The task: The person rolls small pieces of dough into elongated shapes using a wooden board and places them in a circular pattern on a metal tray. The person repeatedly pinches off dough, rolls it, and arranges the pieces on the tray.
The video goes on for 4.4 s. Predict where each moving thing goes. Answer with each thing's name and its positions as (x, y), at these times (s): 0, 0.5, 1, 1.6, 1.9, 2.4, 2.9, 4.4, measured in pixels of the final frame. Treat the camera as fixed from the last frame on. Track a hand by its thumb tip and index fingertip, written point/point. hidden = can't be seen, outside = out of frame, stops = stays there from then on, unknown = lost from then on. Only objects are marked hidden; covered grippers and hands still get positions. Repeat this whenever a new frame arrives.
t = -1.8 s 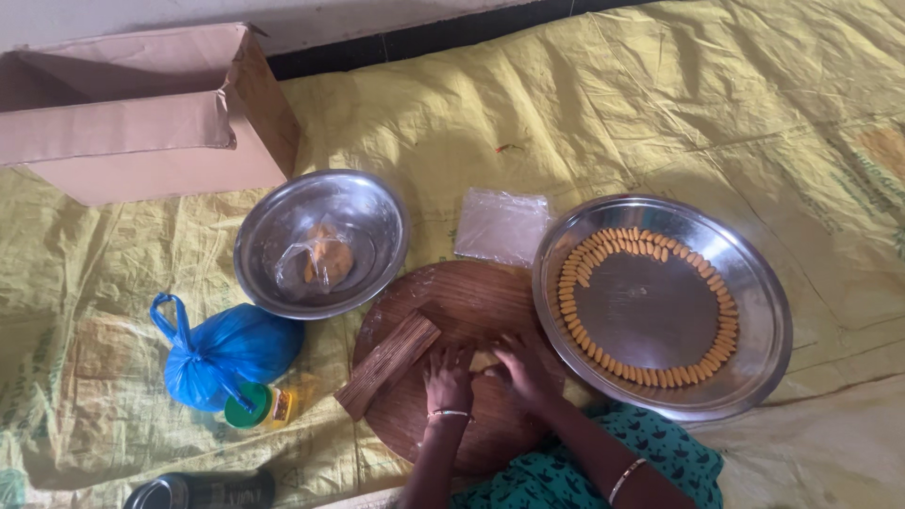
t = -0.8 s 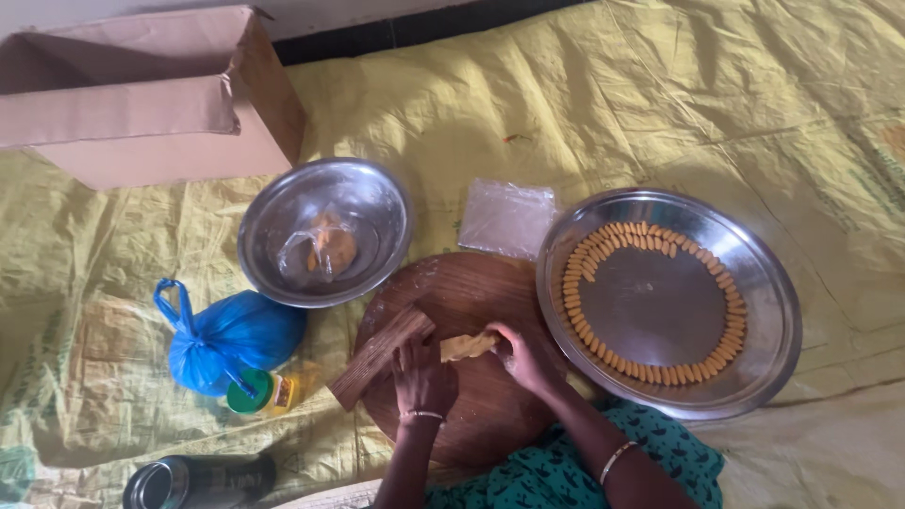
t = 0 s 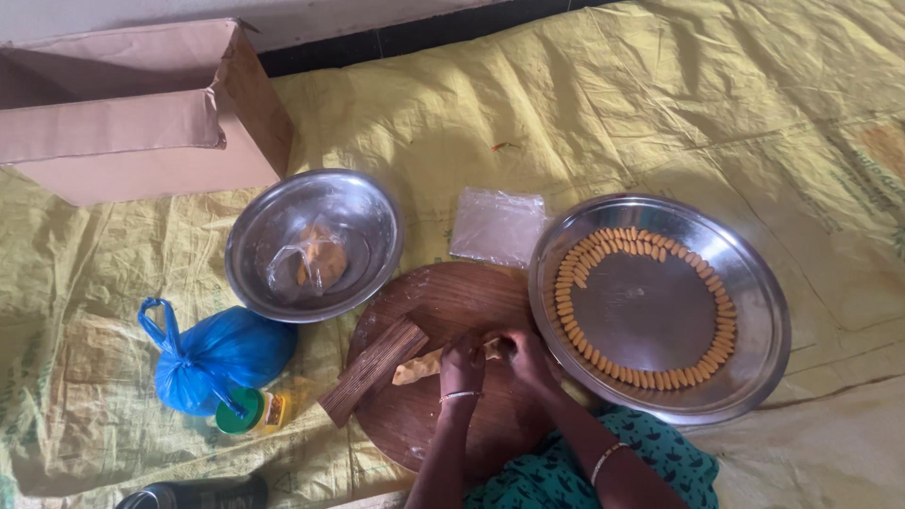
small dough ball: hidden hidden hidden hidden (494, 362) hidden hidden (491, 389)
left hand: (483, 340)/(483, 335) (488, 348)/(491, 334) (483, 348)/(485, 334) (468, 330)/(485, 340) (494, 357)/(495, 326) (528, 351)/(502, 311) (559, 364)/(514, 315) (469, 357)/(438, 332)
right hand: (483, 340)/(476, 328) (498, 367)/(487, 343) (476, 356)/(482, 348) (495, 352)/(487, 357) (504, 352)/(491, 354) (543, 340)/(493, 336) (575, 356)/(504, 319) (504, 358)/(478, 353)

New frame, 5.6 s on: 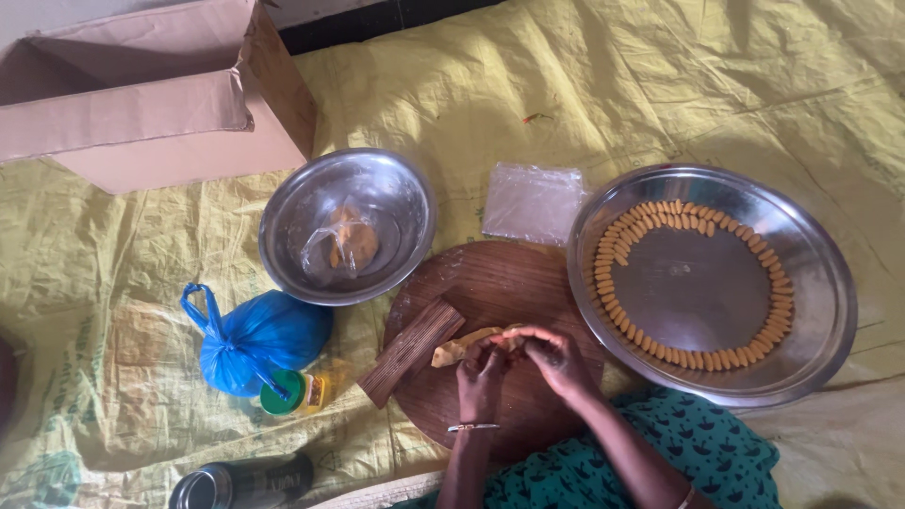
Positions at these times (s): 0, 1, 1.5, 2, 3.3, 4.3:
small dough ball: (509, 336) (482, 334) hidden hidden (540, 303) (540, 303)
left hand: (501, 345)/(501, 334) (483, 330)/(488, 324) (465, 345)/(497, 329) (438, 350)/(471, 312) (465, 355)/(449, 317) (512, 375)/(518, 325)
right hand: (517, 342)/(506, 329) (507, 330)/(515, 325) (491, 331)/(485, 295) (453, 346)/(451, 296) (505, 332)/(507, 315) (518, 352)/(519, 328)

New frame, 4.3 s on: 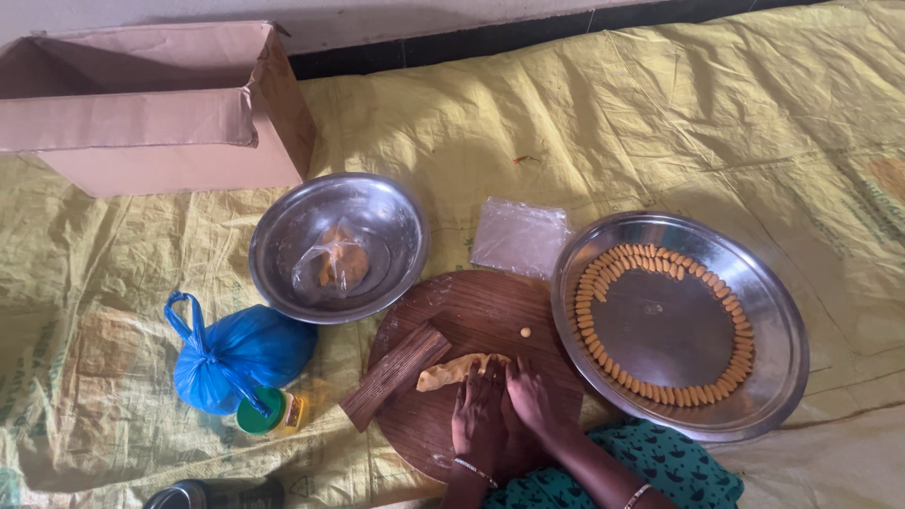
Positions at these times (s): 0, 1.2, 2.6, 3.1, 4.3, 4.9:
long strip of yellow dough: (461, 369) (402, 464) stops
small dough ball: hidden (499, 377) hidden hidden hidden (457, 416)
left hand: (493, 406)/(501, 356) (495, 380)/(499, 373) (451, 379)/(475, 348) (416, 386)/(442, 340) (409, 379)/(441, 340) (411, 374)/(453, 335)
right hand: (500, 383)/(502, 359) (534, 360)/(514, 376) (442, 365)/(454, 332) (426, 424)/(423, 362) (414, 411)/(410, 352) (462, 433)/(453, 410)

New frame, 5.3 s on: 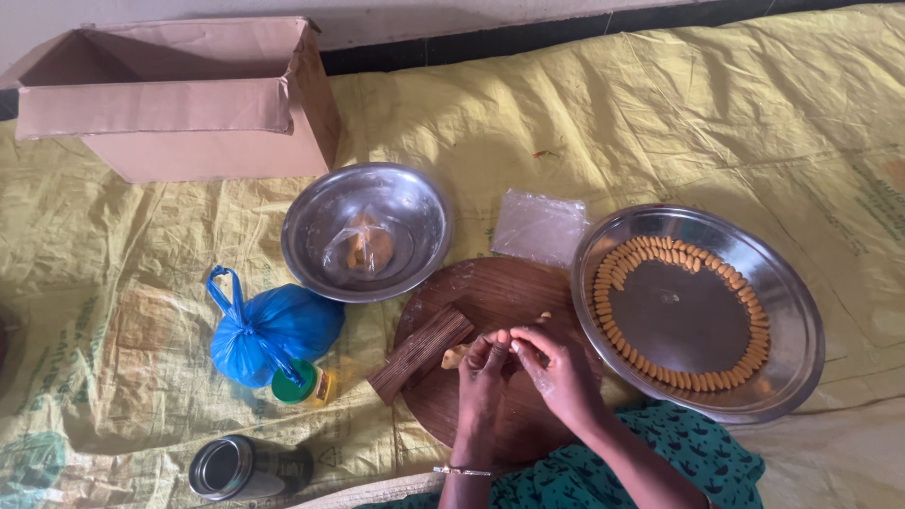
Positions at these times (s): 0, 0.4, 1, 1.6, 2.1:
long strip of yellow dough: (470, 352) (470, 352) (470, 352) (497, 342) (514, 349)
small dough ball: (505, 338) (510, 342) (503, 340) (475, 337) hidden
left hand: (499, 338)/(509, 336) (507, 343)/(513, 338) (504, 342)/(505, 329) (479, 329)/(484, 325) (440, 346)/(470, 313)
right hand: (515, 352)/(512, 331) (517, 353)/(516, 338) (519, 352)/(514, 335) (513, 341)/(521, 340) (454, 361)/(461, 305)

